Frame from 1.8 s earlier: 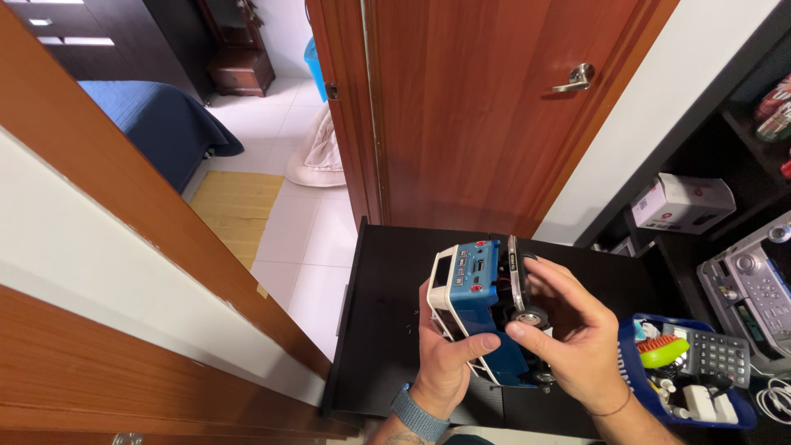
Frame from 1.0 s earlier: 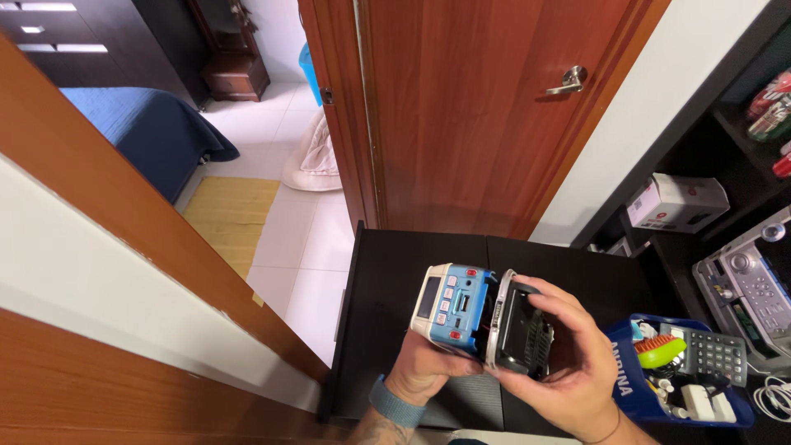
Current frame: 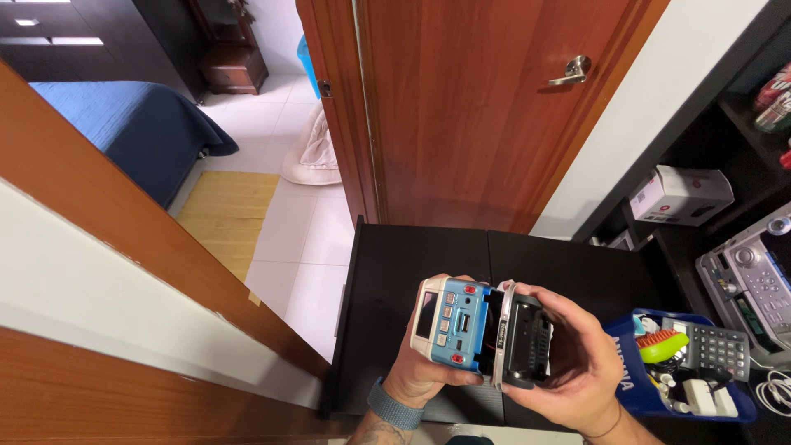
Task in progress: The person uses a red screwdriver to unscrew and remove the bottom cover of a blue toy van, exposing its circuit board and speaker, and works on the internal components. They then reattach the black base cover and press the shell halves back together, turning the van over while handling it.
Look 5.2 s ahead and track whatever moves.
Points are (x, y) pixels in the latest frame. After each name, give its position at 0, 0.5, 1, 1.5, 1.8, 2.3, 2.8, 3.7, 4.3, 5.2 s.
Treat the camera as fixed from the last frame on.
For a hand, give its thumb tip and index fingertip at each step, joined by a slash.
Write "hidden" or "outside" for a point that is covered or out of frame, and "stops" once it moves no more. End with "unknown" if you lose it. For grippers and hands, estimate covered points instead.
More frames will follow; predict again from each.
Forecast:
blue and white toy van body: (450, 323) (446, 324) (441, 327) (444, 321) (453, 310) (480, 346) (476, 348) (454, 342) (459, 273) (471, 292)
black van base with wheels: (524, 337) (525, 339) (514, 340) (513, 331) (509, 316) (518, 334) (507, 328) (500, 341) (467, 348) (476, 349)
left hand: (474, 380)/(455, 277) (472, 380)/(450, 280) (467, 386)/(450, 283) (471, 382)/(459, 283) (478, 367)/(464, 284) (448, 304)/(460, 285) (450, 303)/(467, 286) (430, 282)/(471, 283) (474, 361)/(468, 293) (489, 369)/(455, 272)
right hand: (500, 380)/(541, 292) (502, 380)/(544, 293) (489, 380)/(534, 294) (487, 375)/(522, 287) (490, 357)/(518, 272) (494, 314)/(497, 260) (487, 320)/(495, 258) (492, 297)/(469, 302) (456, 335)/(470, 265) (468, 345)/(480, 256)

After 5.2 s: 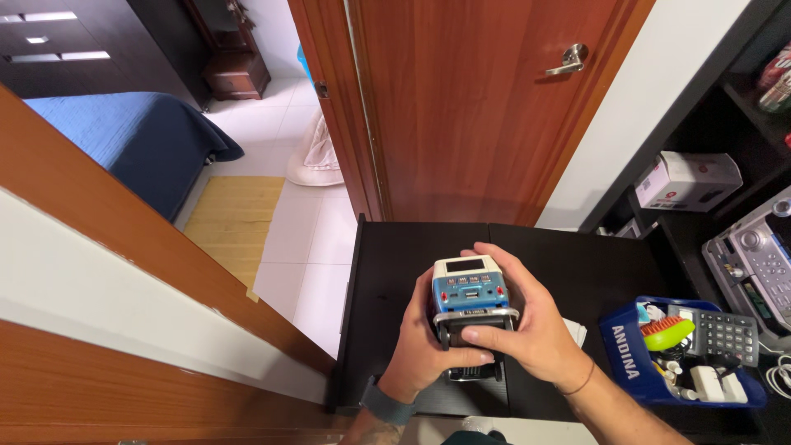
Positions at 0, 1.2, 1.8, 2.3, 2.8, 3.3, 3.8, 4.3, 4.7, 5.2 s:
blue and white toy van body: (468, 284) (461, 275) (468, 263) (441, 279) (506, 316) (500, 321) (499, 327) (509, 323) (507, 321) (499, 323)
black van base with wheels: (475, 340) (473, 339) (483, 341) (484, 289) (555, 289) (537, 289) (538, 286) (543, 279) (539, 284) (532, 289)
left hand: (488, 359)/(452, 265) (471, 349)/(470, 282) (486, 353)/(460, 271) (497, 318)/(426, 279) (524, 375)/(469, 298) (526, 372)/(475, 297) (527, 377)/(464, 302) (537, 378)/(472, 301) stops
right hand: (466, 336)/(476, 248) (453, 330)/(476, 253) (477, 316)/(477, 251) (451, 324)/(492, 247) (548, 356)/(530, 250) (552, 348)/(501, 250) (577, 342)/(498, 251) (591, 319)/(498, 247) (577, 285)/(498, 248) (559, 290)/(489, 252)

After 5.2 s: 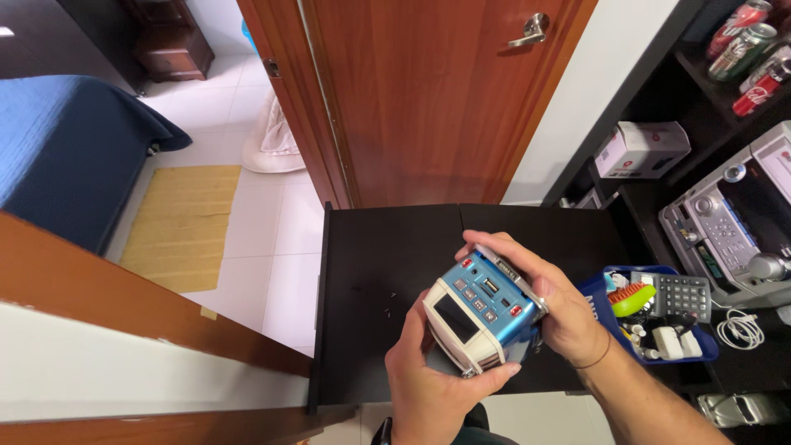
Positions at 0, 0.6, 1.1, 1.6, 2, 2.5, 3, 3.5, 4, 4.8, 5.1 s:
blue and white toy van body: (480, 311) (470, 310) (448, 285) (480, 303) (487, 324) (493, 328) (495, 326) (493, 309) (495, 305) (488, 300) (507, 314)
black van base with wheels: (512, 277) (493, 277) (480, 256) (473, 250) (480, 270) (487, 280) (488, 276) (476, 260) (478, 254) (448, 283) (464, 320)
left hand: (516, 366)/(450, 286) (493, 353)/(453, 283) (490, 332)/(439, 273) (487, 368)/(435, 248) (492, 391)/(446, 265) (498, 392)/(462, 274) (502, 385)/(457, 267) (507, 365)/(438, 258) (514, 368)/(441, 252) (509, 336)/(436, 259) (486, 314)/(449, 263)
right hand: (541, 279)/(466, 239) (504, 293)/(463, 228) (455, 347)/(502, 260) (489, 376)/(483, 259) (492, 394)/(496, 255) (500, 393)/(498, 266) (500, 388)/(497, 267) (498, 374)/(499, 237) (500, 369)/(496, 240) (496, 302)/(493, 250) (504, 299)/(491, 263)

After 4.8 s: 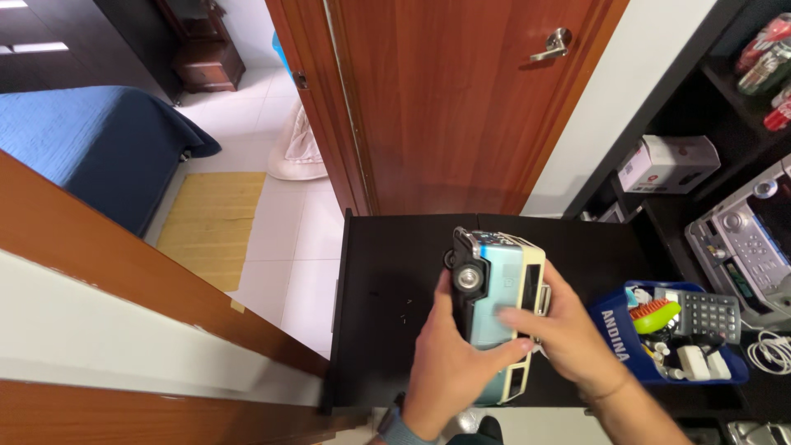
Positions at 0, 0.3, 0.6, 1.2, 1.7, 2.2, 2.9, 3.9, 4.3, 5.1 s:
blue and white toy van body: (504, 309) (523, 324) (510, 330) (511, 333) (525, 335) (529, 336) (501, 334) (504, 329) (512, 326) (522, 324)
black van base with wheels: (465, 290) (480, 327) (471, 338) (471, 344) (488, 352) (496, 357) (466, 352) (466, 342) (474, 342) (484, 342)
left hand: (525, 344)/(453, 266) (502, 321)/(466, 270) (492, 307)/(463, 270) (480, 319)/(464, 275) (496, 315)/(472, 286) (508, 320)/(468, 289) (467, 282)/(441, 240) (499, 302)/(456, 262) (492, 306)/(469, 267) (498, 305)/(474, 264)
right hand: (512, 311)/(511, 259) (521, 309)/(509, 273) (506, 327)/(493, 278) (502, 333)/(500, 255) (523, 317)/(503, 281) (526, 293)/(505, 275) (502, 291)/(493, 252) (513, 288)/(491, 269) (520, 284)/(495, 268) (533, 277)/(505, 269)

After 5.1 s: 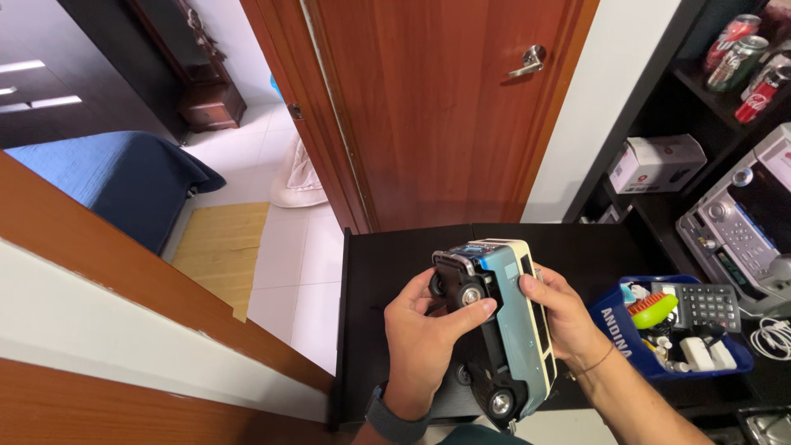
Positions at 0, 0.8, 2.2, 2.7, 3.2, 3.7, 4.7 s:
blue and white toy van body: (519, 324) (525, 325) (482, 310) (475, 292) (484, 288) (478, 278) (476, 276)
black van base with wheels: (478, 340) (484, 342) (462, 341) (495, 352) (501, 341) (496, 333) (489, 341)
left hand: (488, 303)/(464, 267) (501, 295)/(455, 269) (478, 296)/(427, 280) (495, 350)/(463, 285) (502, 353)/(468, 273) (509, 337)/(467, 266) (501, 341)/(464, 266)
right hand: (525, 277)/(499, 272) (527, 272)/(493, 280) (467, 358)/(488, 282) (504, 360)/(489, 312) (492, 345)/(491, 260) (489, 333)/(482, 250) (493, 321)/(480, 250)

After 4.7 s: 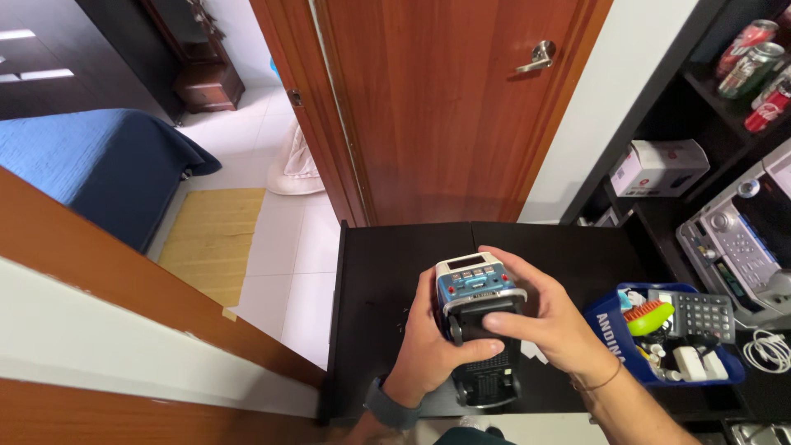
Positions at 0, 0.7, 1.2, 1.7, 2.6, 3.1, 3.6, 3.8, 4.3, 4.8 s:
blue and white toy van body: (475, 279) (472, 281) (410, 279) (457, 322) (446, 330) (455, 336) (445, 332) (448, 330) (447, 331) (454, 333)
black van base with wheels: (484, 346) (485, 351) (460, 315) (488, 300) (486, 314) (519, 315) (514, 328) (528, 325) (521, 328) (519, 327)
left hand: (497, 347)/(463, 268) (497, 349)/(464, 272) (464, 294)/(426, 269) (453, 316)/(441, 278) (455, 328)/(435, 304) (418, 318)/(439, 316) (406, 305)/(434, 310) (427, 311)/(437, 303) (435, 310)/(440, 298) (424, 310)/(442, 311)
right hand: (490, 327)/(480, 252) (483, 318)/(475, 259) (451, 369)/(470, 275) (483, 348)/(479, 277) (482, 347)/(487, 288) (519, 323)/(503, 288) (515, 343)/(500, 291) (534, 328)/(501, 297) (535, 336)/(503, 307) (528, 339)/(500, 291)

